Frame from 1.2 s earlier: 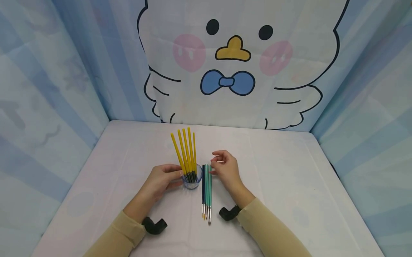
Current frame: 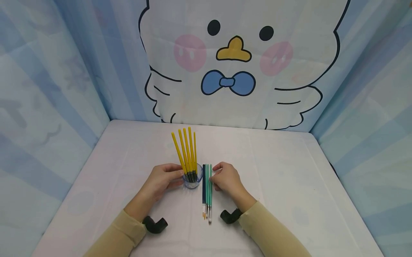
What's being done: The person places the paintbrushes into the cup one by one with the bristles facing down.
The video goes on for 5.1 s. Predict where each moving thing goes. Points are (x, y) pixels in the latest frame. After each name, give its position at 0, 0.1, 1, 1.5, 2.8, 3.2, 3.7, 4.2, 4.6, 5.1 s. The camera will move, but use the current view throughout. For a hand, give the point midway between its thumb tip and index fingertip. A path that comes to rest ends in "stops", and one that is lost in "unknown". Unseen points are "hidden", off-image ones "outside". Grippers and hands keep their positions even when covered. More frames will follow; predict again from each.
teal paintbrush: (210, 193) (210, 193) (211, 193) (213, 193) (216, 191) (217, 186) (217, 182) (217, 176) (216, 173) (216, 166)
right hand: (213, 174) (213, 175) (213, 176) (214, 176) (215, 173) (217, 168) (218, 163) (219, 159) (219, 156) (221, 151)

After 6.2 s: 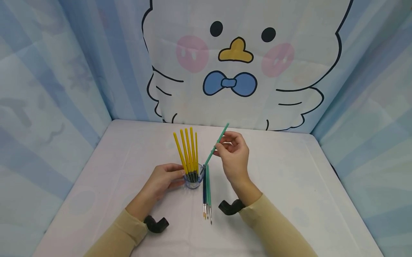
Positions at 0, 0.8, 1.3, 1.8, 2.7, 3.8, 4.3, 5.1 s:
teal paintbrush: (214, 151) (206, 154) (204, 156) (202, 158) stops
right hand: (220, 139) (210, 143) (207, 144) (205, 147) (202, 148) (210, 152) (213, 157) (211, 174)

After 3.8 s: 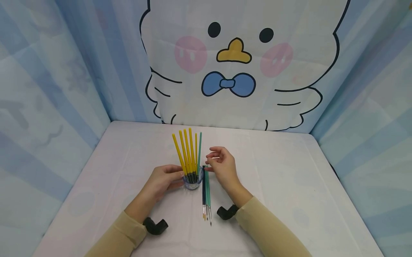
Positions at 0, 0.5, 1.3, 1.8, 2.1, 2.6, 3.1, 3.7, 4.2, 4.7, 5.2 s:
teal paintbrush: (209, 194) (209, 194) (209, 194) (209, 194) (209, 194) (211, 194) (212, 195) (212, 195) (213, 194) (213, 191) (215, 184)
right hand: (209, 153) (212, 158) (210, 175) (209, 178) (209, 178) (211, 178) (212, 178) (212, 179) (212, 178) (213, 175) (217, 166)

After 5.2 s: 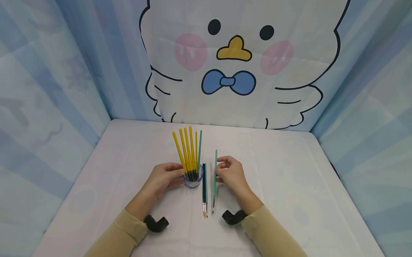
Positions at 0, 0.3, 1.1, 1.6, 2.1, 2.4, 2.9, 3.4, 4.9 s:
teal paintbrush: (215, 182) (217, 172) (213, 158) (210, 153) (206, 155) (204, 157) stops
right hand: (217, 165) (220, 156) (220, 143) (217, 141) (211, 144) (208, 146) (206, 148) (205, 148) (209, 168)

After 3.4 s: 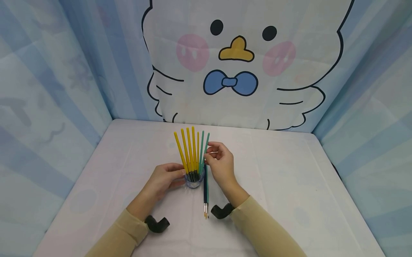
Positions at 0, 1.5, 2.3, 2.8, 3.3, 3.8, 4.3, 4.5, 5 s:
right hand: (207, 148) (210, 168) (209, 176) (211, 175) (213, 174) stops

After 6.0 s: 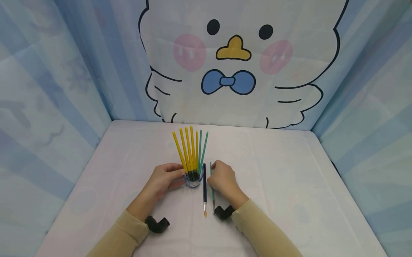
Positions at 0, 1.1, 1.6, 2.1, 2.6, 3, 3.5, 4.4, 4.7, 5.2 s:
short teal paintbrush: (212, 188) (216, 177) (219, 160) (213, 154) (205, 158) (204, 160) stops
right hand: (213, 173) (218, 162) (225, 147) (219, 144) (210, 149) (208, 152) (207, 154) (212, 162) (209, 171) (208, 177)

